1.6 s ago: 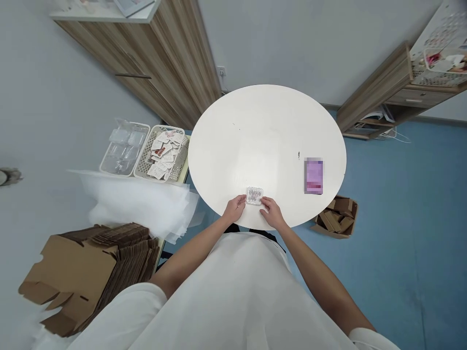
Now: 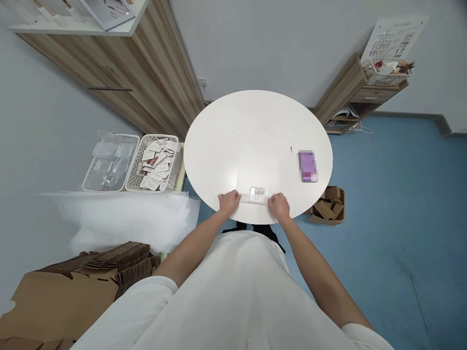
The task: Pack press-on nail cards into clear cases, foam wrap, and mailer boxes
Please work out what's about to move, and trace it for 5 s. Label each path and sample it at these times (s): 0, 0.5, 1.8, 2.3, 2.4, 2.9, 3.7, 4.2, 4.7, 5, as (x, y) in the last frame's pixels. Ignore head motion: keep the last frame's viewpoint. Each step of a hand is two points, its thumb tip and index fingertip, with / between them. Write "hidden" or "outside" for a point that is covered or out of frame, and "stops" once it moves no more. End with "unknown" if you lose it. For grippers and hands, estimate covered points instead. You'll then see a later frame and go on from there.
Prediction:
left hand: (239, 195)/(239, 199) (246, 202)/(253, 201) (252, 190)/(253, 187) (242, 190)/(243, 185) (243, 190)/(245, 181) (249, 205)/(255, 193) (237, 188)/(235, 190) (254, 204)/(257, 193) (254, 207)/(258, 193) (256, 210)/(260, 195)
right hand: (271, 198)/(270, 202) (266, 204)/(259, 201) (264, 188)/(261, 186) (272, 186)/(271, 179) (272, 187)/(271, 179) (262, 205)/(259, 196) (268, 189)/(266, 188) (272, 199)/(281, 194) (270, 194)/(274, 192) (265, 193)/(267, 193)

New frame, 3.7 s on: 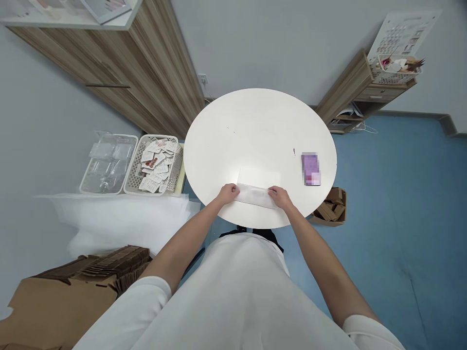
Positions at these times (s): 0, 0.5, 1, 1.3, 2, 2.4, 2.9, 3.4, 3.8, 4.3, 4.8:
white foam wrap sheet: (255, 192) (259, 191) (258, 192) (256, 191) (254, 189) (244, 191) (245, 190) (247, 187) (248, 188) (248, 187) (249, 201)
left hand: (238, 192)/(237, 194) (256, 208)/(259, 197) (255, 211)/(260, 197) (258, 214)/(262, 199) (253, 218)/(256, 204) (237, 198)/(223, 194) (238, 201)/(235, 204) (250, 209)/(253, 203) (248, 204)/(250, 198) (250, 205)/(251, 195) (247, 221)/(250, 204)
right hand: (270, 193)/(268, 192) (274, 203)/(283, 198) (273, 198)/(277, 196) (267, 198)/(269, 197) (264, 208)/(263, 194) (253, 206)/(252, 192) (251, 206)/(251, 193) (252, 199)/(251, 194) (253, 198)/(251, 194) (253, 210)/(246, 193) (255, 219)/(250, 209)

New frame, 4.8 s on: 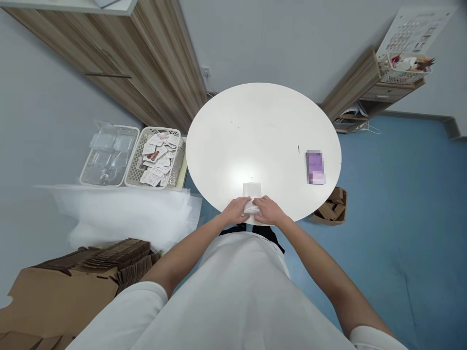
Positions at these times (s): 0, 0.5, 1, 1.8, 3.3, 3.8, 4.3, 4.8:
white foam wrap sheet: (252, 197) (253, 193) (253, 191) (250, 189) (201, 155) stops
left hand: (249, 217)/(252, 200) (247, 194)/(246, 190) (243, 193)/(241, 189) (241, 192)/(242, 191) (196, 166)/(194, 158) (195, 169)/(188, 159) (181, 215)/(177, 207) (117, 285)/(113, 276)
right hand: (257, 215)/(253, 205) (256, 189)/(253, 188) (266, 189)/(267, 181) (259, 194)/(257, 191) (206, 166)/(207, 157) (212, 170)/(214, 162) (203, 190)/(202, 186) (149, 252)/(144, 242)

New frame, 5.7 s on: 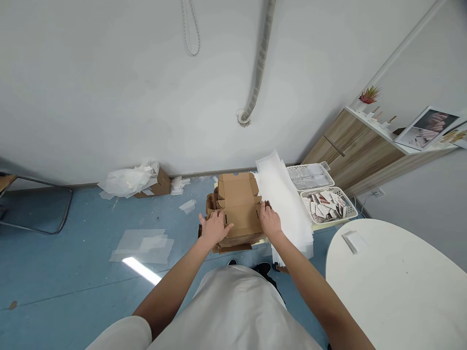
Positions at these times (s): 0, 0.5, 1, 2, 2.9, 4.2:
brown cardboard mailer box: (239, 204) (239, 204) (240, 199) (247, 209) (353, 278) (400, 342)
left hand: (231, 224)/(224, 214) (249, 237)/(246, 226) (243, 230)/(242, 233) (244, 241)/(246, 244) (325, 280)/(319, 258) (376, 332)/(382, 308)
right hand: (266, 216)/(262, 203) (269, 211)/(269, 211) (273, 209)/(274, 208) (275, 228)/(275, 219) outside/(405, 339) outside

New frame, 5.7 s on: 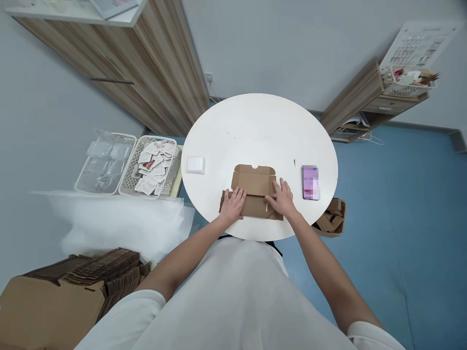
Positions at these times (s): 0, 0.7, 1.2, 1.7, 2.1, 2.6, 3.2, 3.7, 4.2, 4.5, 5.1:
brown cardboard mailer box: (253, 193) (249, 195) (246, 196) (243, 198) (242, 200) (242, 200) (247, 200) (250, 200) (261, 194) (266, 187) (265, 184)
left hand: (242, 217)/(248, 192) (223, 218)/(212, 201) (224, 214)/(222, 202) (226, 211)/(222, 205) (222, 214)/(223, 209) (229, 229)/(229, 197) (237, 231)/(235, 199) (236, 223)/(230, 204) (244, 215)/(242, 201) (252, 209)/(249, 195) (255, 210)/(243, 195)
right hand: (268, 196)/(273, 182) (261, 221)/(261, 197) (256, 222)/(256, 197) (251, 228)/(252, 200) (250, 233)/(251, 203) (252, 231)/(251, 203) (267, 215)/(267, 209) (266, 218)/(266, 219) (277, 214)/(276, 206) (281, 209)/(279, 201) (280, 211)/(285, 198)

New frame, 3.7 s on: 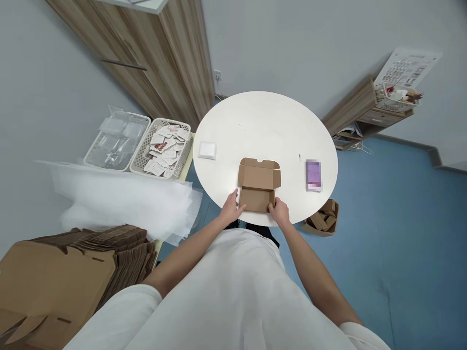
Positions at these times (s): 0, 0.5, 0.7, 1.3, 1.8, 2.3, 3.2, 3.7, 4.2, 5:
white foam wrap sheet: (207, 150) (207, 150) (207, 150) (207, 150) (207, 150) (207, 150) (239, 168) (272, 184) (272, 186) (272, 177)
brown cardboard mailer box: (258, 187) (268, 182) (273, 176) (272, 174) (274, 173) (274, 173) (274, 173) (274, 173) (274, 173) (274, 166)
left hand: (245, 206)/(239, 189) (252, 200)/(251, 187) (260, 195)/(257, 183) (263, 196)/(251, 182) (217, 176)/(208, 166) (200, 154)/(197, 149) (231, 173)/(230, 167) (264, 190)/(266, 184) (266, 185)/(265, 182) (252, 154)/(260, 159)
right hand: (272, 204)/(272, 206) (283, 200)/(282, 195) (287, 196)/(284, 190) (286, 197)/(290, 188) (243, 178)/(252, 165) (215, 151)/(222, 151) (246, 172)/(248, 168) (280, 189)/(279, 183) (281, 186)/(278, 181) (300, 160)/(289, 156)

